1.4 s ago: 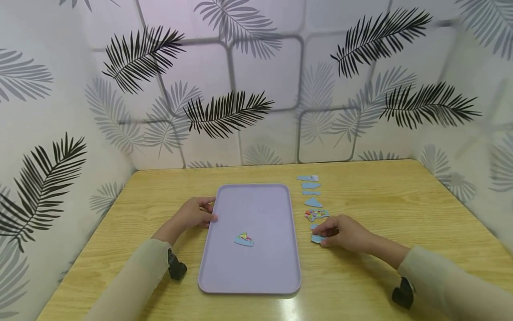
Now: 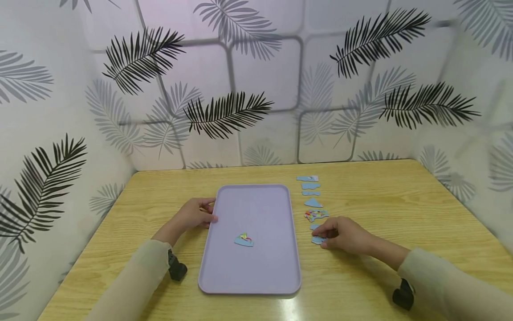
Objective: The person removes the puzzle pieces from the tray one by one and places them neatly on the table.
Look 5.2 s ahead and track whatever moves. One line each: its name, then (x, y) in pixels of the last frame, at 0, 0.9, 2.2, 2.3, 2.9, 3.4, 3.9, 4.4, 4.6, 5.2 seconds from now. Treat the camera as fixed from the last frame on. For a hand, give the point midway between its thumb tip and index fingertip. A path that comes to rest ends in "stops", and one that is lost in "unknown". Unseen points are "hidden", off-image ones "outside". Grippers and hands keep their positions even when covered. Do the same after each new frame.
blue puzzle piece with yellow and red picture: (244, 240) (244, 240) (243, 239) (243, 239) (242, 242) (242, 243) (248, 243) (262, 236) (270, 232) (297, 233)
right hand: (313, 234) (299, 223) (249, 234) (248, 234) (247, 236) (248, 237) (252, 235) (266, 230) (274, 227) (299, 227)

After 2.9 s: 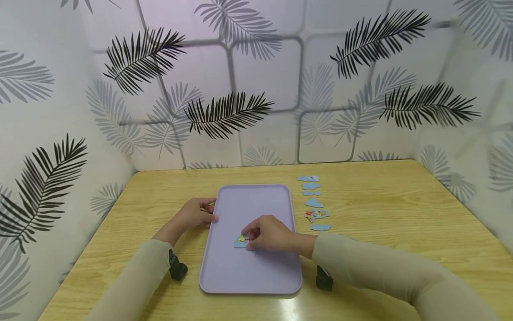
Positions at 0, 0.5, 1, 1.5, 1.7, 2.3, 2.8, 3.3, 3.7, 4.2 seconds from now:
blue puzzle piece with yellow and red picture: (242, 243) (243, 244) (248, 243) (262, 236) (270, 232) (297, 234) (314, 241) (321, 248) (322, 252) hidden
right hand: (247, 236) (248, 237) (252, 236) (266, 230) (274, 227) (299, 227) (313, 233) (320, 240) (320, 244) unknown

